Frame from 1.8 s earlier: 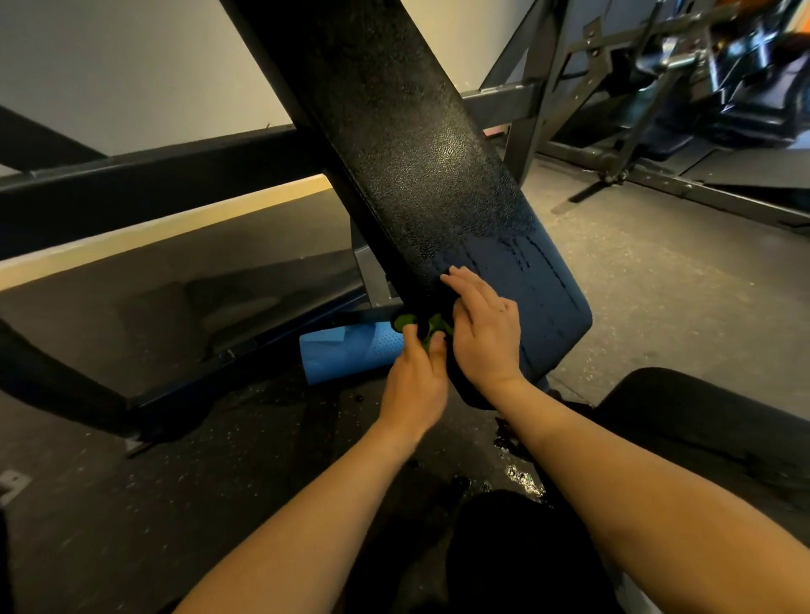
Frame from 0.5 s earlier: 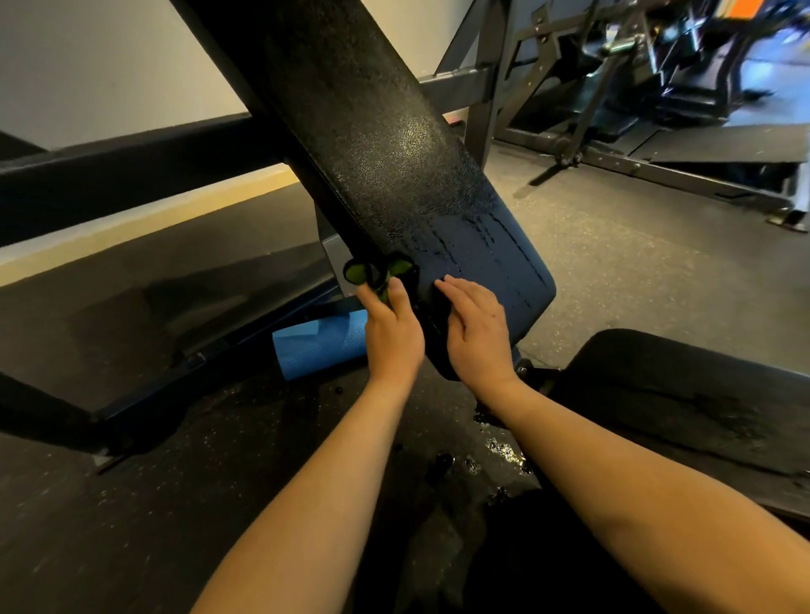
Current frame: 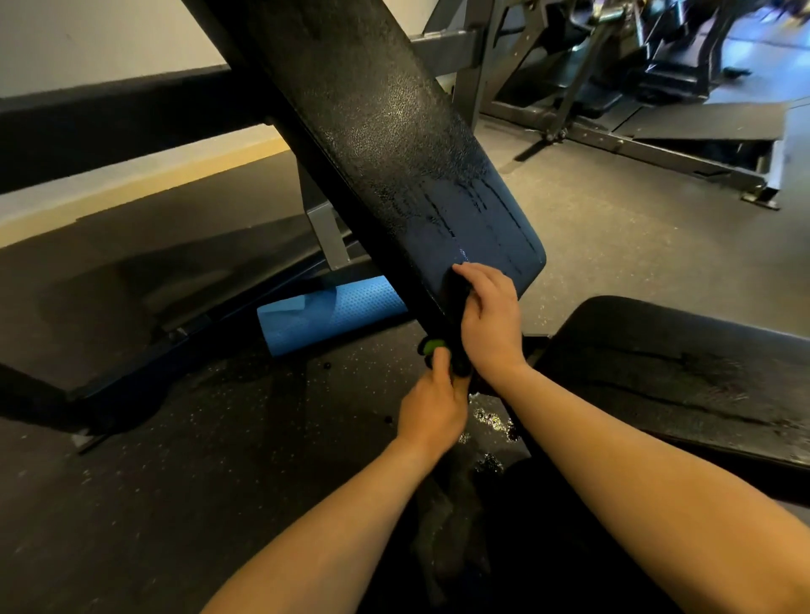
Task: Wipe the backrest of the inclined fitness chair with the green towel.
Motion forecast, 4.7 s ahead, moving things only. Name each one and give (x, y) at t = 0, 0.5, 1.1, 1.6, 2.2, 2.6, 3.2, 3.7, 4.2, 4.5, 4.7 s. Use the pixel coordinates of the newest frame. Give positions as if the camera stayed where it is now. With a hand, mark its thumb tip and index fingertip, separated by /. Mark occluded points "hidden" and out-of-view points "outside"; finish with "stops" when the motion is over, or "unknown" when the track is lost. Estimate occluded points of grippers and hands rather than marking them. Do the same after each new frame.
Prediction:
green towel with black trim: (435, 351) (409, 270) (404, 201) (412, 195) (404, 196) (421, 201) (449, 265) (479, 281) (409, 177) (486, 233) (432, 203)
left hand: (462, 370)/(451, 360) (429, 290)/(417, 277) (384, 257)/(363, 219) (399, 273)/(366, 223) (406, 270)/(366, 223) (406, 271)/(364, 220) (419, 270)/(369, 222) (434, 281)/(379, 229) (437, 274)/(393, 211) (438, 272)/(413, 218) (430, 266)/(413, 217)
right hand: (477, 295)/(460, 268) (443, 275)/(441, 245) (400, 252)/(392, 215) (411, 249)/(403, 206) (409, 245)/(402, 215) (417, 230)/(418, 189) (461, 298)/(450, 273) (491, 311)/(482, 284) (422, 215)/(409, 192) (500, 271)/(492, 240) (450, 241)/(437, 210)

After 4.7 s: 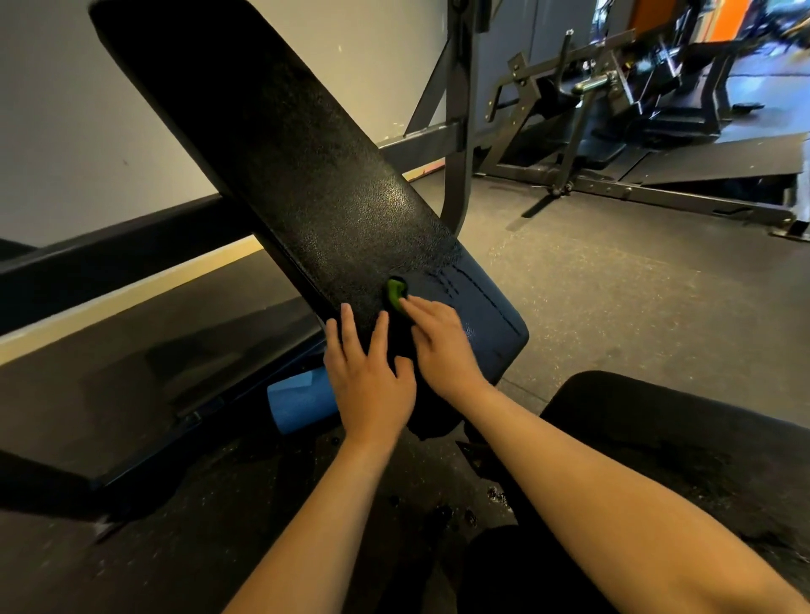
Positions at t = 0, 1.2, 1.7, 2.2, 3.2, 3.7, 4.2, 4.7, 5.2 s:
green towel with black trim: (397, 295) (443, 236) (488, 248) (485, 250) (533, 310) (522, 291) (543, 314) (513, 335) (510, 363)
left hand: (397, 356)/(378, 312) (401, 317)/(373, 278) (427, 304)/(405, 264) (433, 307)/(416, 270) (435, 324)/(419, 293) (437, 338)/(418, 305) (438, 338)/(421, 305) (450, 370)/(448, 338) (447, 376)/(452, 349)
right hand: (417, 329)/(403, 301) (443, 278)/(433, 242) (481, 278)/(481, 248) (466, 277)/(465, 240) (518, 332)/(518, 305) (511, 329)/(507, 298) (514, 291)/(511, 267) (498, 348)/(501, 327) (506, 360)/(498, 366)

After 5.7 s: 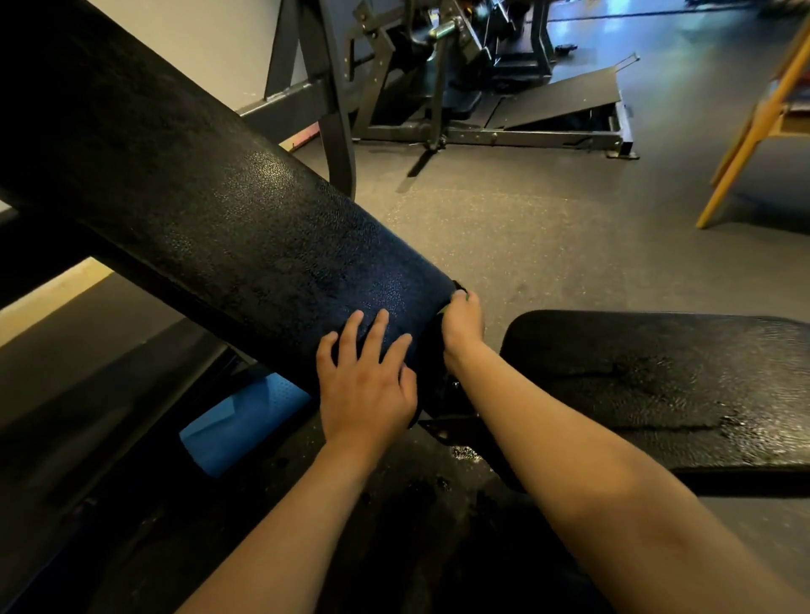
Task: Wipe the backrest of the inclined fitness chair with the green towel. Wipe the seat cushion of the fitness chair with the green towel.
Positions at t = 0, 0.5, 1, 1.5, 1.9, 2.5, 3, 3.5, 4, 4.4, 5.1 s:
green towel with black trim: (457, 290) (442, 364) (443, 318) (418, 405) (414, 411) (403, 369) outside outside outside outside outside
left hand: (398, 365)/(399, 335) (388, 380)/(384, 347) (385, 383)/(379, 346) (383, 386)/(377, 343) (379, 394)/(371, 347) (383, 392)/(375, 349) outside outside outside outside outside
right hand: (455, 295)/(447, 289) (436, 366)/(443, 340) (445, 318)/(447, 301) (434, 388)/(414, 395) (428, 398)/(408, 409) (408, 348)/(394, 343) outside outside outside outside outside

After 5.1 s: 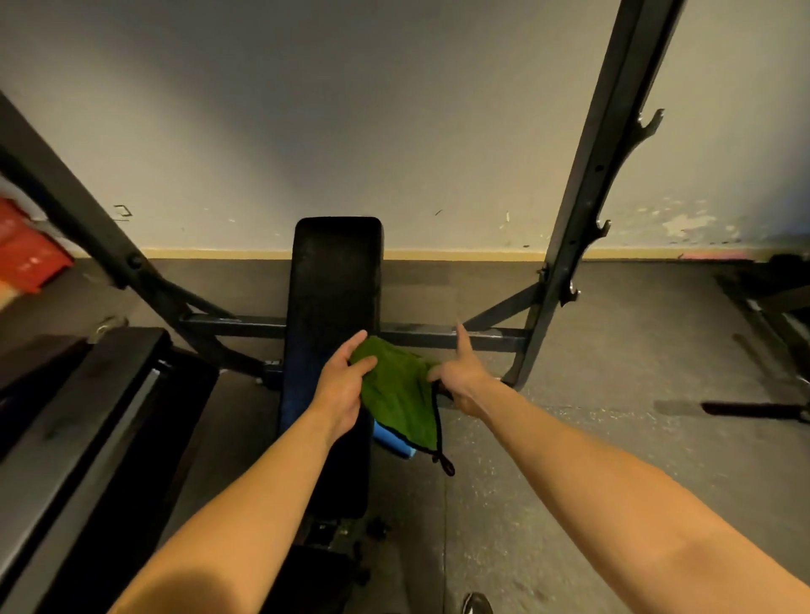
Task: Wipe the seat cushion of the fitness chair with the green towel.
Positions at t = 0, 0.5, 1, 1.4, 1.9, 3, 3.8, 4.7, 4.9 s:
green towel with black trim: (400, 392) (366, 344) (339, 309) (345, 267) (355, 232) (371, 212) (370, 212) (380, 216) (383, 237)
left hand: (376, 360)/(367, 333) (337, 339)/(342, 331) (317, 306)/(314, 305) (327, 266)/(317, 271) (350, 236)/(354, 231) (377, 251)/(360, 225) (372, 253)/(362, 227) (371, 255)/(363, 236) (369, 263)/(362, 242)
right hand: (427, 377)/(453, 324) (407, 308)/(391, 285) (372, 283)/(362, 285) (360, 244)/(362, 245) (359, 226)/(359, 224) (376, 216)/(374, 214) (375, 215)/(370, 213) (380, 215)/(378, 217) (382, 240)/(380, 239)

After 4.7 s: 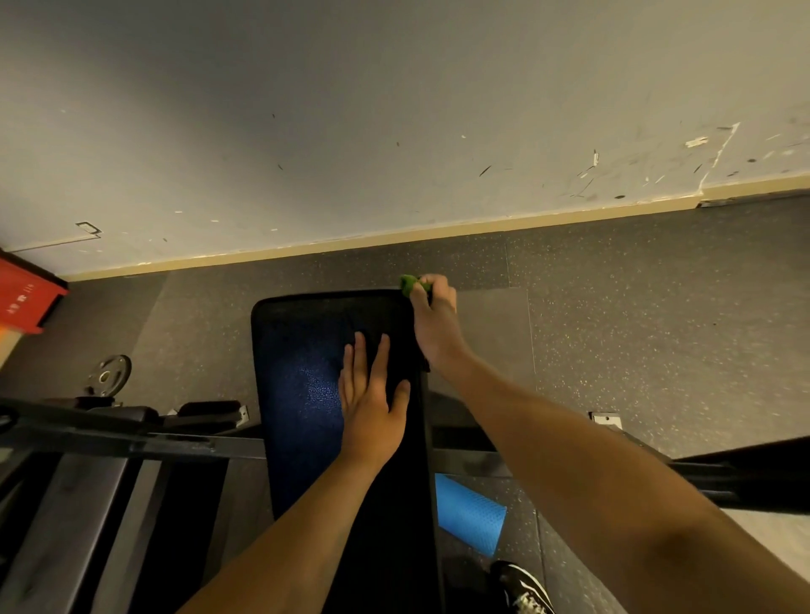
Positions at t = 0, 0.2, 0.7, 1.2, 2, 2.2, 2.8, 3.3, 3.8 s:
green towel with black trim: (414, 286) (424, 329) (433, 308) (430, 388) (426, 434) (430, 404) (426, 456) (425, 414) hidden
left hand: (406, 379)/(384, 335) (403, 392)/(383, 349) (402, 393)/(384, 354) (405, 391)/(387, 353) (413, 435)/(395, 395) (412, 441)/(394, 401) (411, 431)/(395, 396) (412, 505)/(392, 465) (412, 506)/(395, 468)
right hand: (412, 283)/(410, 288) (425, 336)/(419, 337) (429, 308)/(428, 310) (427, 391)/(422, 397) (429, 438)/(429, 443) (426, 402)/(426, 405) (437, 452)/(427, 459) (428, 417)/(424, 414) (446, 533)/(442, 541)

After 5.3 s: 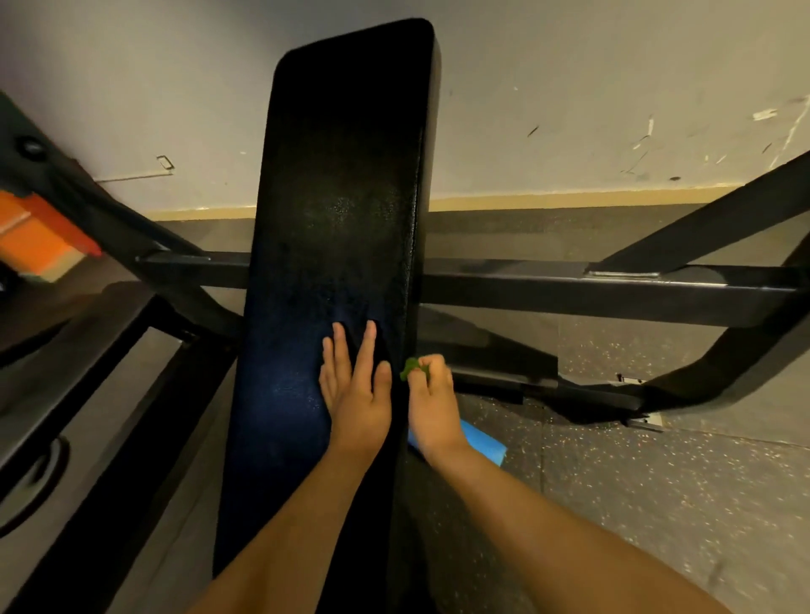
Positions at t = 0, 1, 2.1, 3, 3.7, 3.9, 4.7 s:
green towel with black trim: (413, 368) (424, 384) (393, 474) (381, 560) (390, 604) outside outside
left hand: (384, 360)/(369, 321) (375, 471)/(357, 430) (363, 540)/(343, 492) (347, 586)/(323, 549) outside/(309, 590) outside/(318, 599) outside
right hand: (413, 368)/(409, 373) (414, 383)/(415, 380) (393, 476)/(395, 470) (383, 558)/(386, 566) (392, 603)/(387, 611) outside (315, 612)/(296, 585)

